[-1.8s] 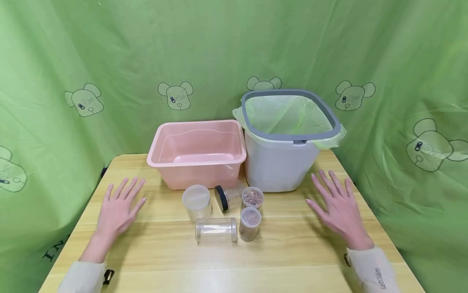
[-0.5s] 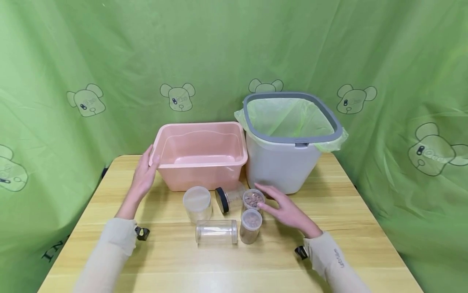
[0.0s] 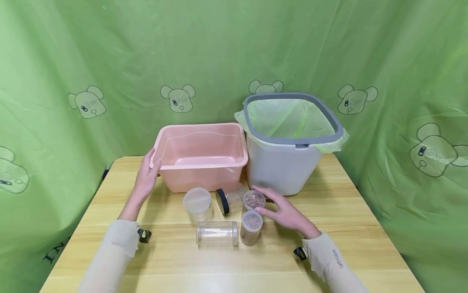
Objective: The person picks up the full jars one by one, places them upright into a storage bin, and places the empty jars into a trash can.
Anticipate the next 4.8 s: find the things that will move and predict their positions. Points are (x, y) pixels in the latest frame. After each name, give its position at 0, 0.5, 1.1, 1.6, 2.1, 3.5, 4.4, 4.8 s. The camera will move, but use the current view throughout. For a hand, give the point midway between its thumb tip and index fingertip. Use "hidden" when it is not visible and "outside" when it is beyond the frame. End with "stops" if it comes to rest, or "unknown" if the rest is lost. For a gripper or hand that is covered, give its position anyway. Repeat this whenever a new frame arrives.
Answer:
clear jar of reddish-brown nuts: (254, 203) (254, 203) (254, 200) (246, 188) (216, 155) (200, 127) (197, 140) (199, 146)
right hand: (266, 196) (265, 197) (266, 193) (260, 179) (231, 142) (213, 113) (209, 128) (209, 134)

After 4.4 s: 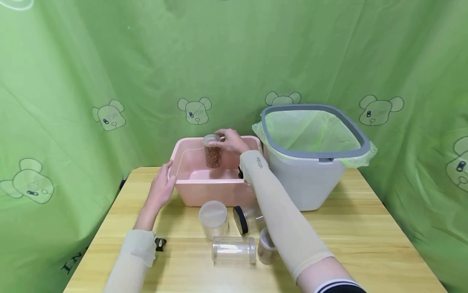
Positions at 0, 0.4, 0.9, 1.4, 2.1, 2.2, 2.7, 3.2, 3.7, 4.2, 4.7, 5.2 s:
clear jar of reddish-brown nuts: (213, 151) (215, 157) (217, 162) (218, 164) (220, 165) stops
right hand: (224, 138) (224, 145) (224, 154) (225, 160) (229, 162) (229, 162) (228, 158) (215, 142) (227, 176) (276, 215) (281, 237) (279, 241)

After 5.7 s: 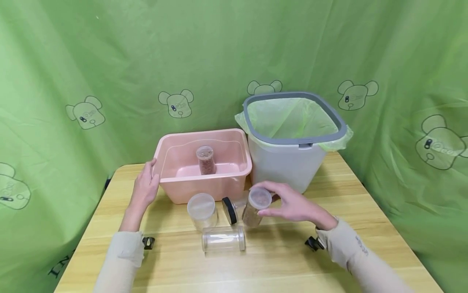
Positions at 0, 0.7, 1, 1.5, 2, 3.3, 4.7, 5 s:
slim clear jar of brown grains: (256, 207) (232, 161) (222, 153) (216, 153) (213, 157) (213, 165) stops
right hand: (265, 202) (242, 155) (233, 148) (227, 146) (223, 150) (222, 164) stops

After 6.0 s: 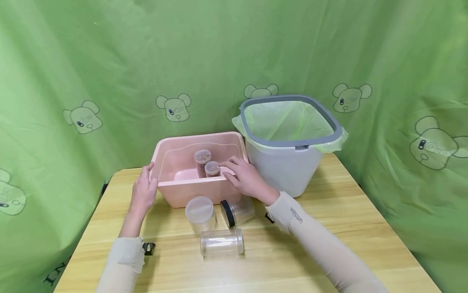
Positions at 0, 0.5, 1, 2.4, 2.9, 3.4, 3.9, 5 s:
tall empty clear jar: (222, 243) (222, 243) (222, 243) (222, 243) (225, 244) (225, 244) (225, 245) (224, 199)
left hand: (167, 169) (166, 168) (181, 172) (246, 245) (245, 243) (246, 242) (246, 244) (238, 197)
right hand: (233, 169) (233, 171) (238, 168) (342, 120) (342, 122) (345, 126) stops

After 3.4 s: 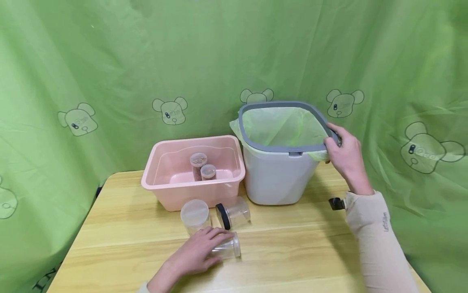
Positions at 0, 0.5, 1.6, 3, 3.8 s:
tall empty clear jar: (221, 247) (221, 248) (220, 201) (251, 132) (274, 115)
left hand: (241, 245) (241, 247) (234, 199) (260, 131) (284, 113)

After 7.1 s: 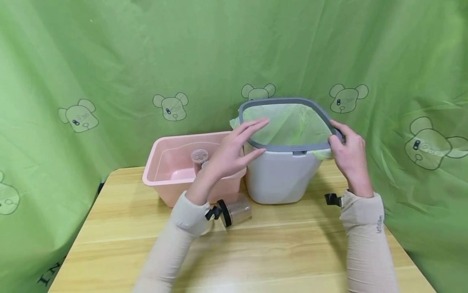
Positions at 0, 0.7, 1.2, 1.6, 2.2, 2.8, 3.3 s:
wide empty jar with translucent white lid: (205, 225) (205, 225) (205, 225) (201, 214) (204, 204) (219, 173) (239, 142)
left hand: (277, 136) (225, 196) (217, 210) (218, 209) (222, 198) (232, 164) (238, 131)

